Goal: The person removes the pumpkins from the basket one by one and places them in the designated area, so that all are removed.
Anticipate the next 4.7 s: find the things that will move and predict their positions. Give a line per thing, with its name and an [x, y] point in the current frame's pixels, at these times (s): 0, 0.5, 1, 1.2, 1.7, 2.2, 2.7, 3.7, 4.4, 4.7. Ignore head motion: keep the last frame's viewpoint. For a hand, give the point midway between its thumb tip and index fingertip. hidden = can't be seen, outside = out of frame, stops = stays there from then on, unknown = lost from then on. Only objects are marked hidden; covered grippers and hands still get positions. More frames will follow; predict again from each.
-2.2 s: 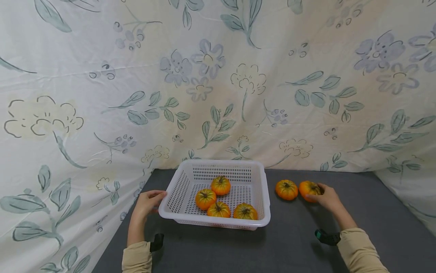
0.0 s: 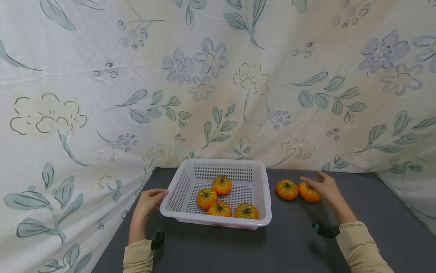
right hand: [313, 173] [301, 166] [287, 162] [282, 162] [270, 164] [262, 168] [253, 174] [244, 192] [243, 204] [241, 204]

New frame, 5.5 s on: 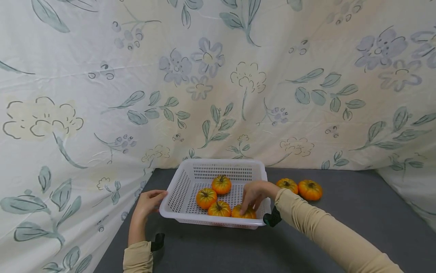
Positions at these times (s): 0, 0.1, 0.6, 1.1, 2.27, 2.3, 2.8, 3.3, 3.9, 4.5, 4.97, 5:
small orange pumpkin: [243, 212] [243, 212] [243, 213] [243, 212] [243, 200] [243, 200] [246, 192] [253, 182] [269, 174] [287, 172] [300, 172] [301, 172]
right hand: [242, 211] [242, 212] [241, 213] [241, 211] [243, 197] [243, 196] [247, 188] [255, 179] [271, 171] [290, 168] [305, 169] [306, 169]

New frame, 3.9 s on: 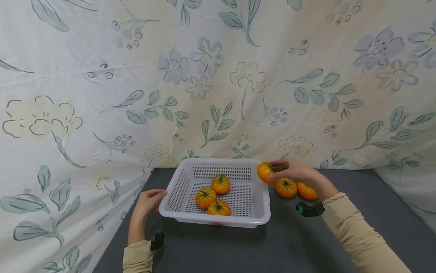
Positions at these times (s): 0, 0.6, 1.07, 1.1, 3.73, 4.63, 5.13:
small orange pumpkin: [268, 173] [286, 171] [299, 171] [300, 171] hidden [332, 189] [332, 189]
right hand: [271, 171] [289, 168] [303, 168] [304, 168] unknown

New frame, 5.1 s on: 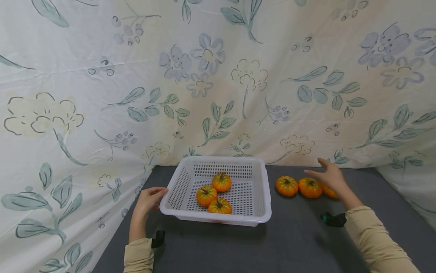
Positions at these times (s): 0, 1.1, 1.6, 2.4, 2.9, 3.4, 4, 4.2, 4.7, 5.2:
right hand: [315, 164] [281, 161] [269, 162] [250, 167] [242, 173] [232, 184] [225, 196] [223, 198] [220, 203] [221, 204]

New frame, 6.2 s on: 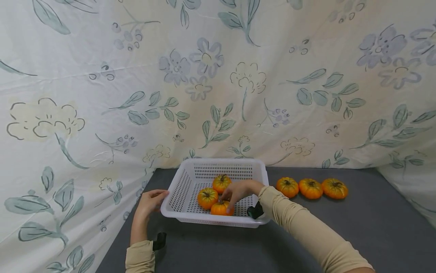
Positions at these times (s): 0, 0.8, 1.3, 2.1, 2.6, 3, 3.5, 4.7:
small orange pumpkin: [222, 209] [221, 207] [223, 205] [226, 194] [232, 188] [241, 186] [255, 185] [280, 187]
right hand: [224, 208] [223, 204] [225, 201] [229, 191] [236, 186] [246, 184] [260, 182] [287, 187]

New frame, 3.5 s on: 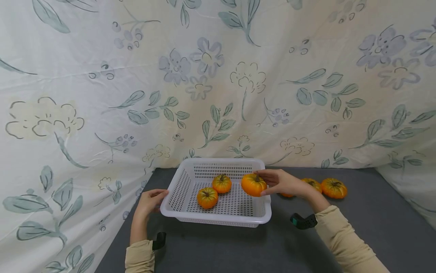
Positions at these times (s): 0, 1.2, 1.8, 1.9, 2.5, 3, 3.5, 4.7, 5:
small orange pumpkin: [254, 185] [279, 188] [286, 196] [287, 198] [290, 204] stops
right hand: [260, 182] [287, 187] [294, 195] [294, 196] [296, 203] [295, 202] [296, 203] [291, 184] [287, 180]

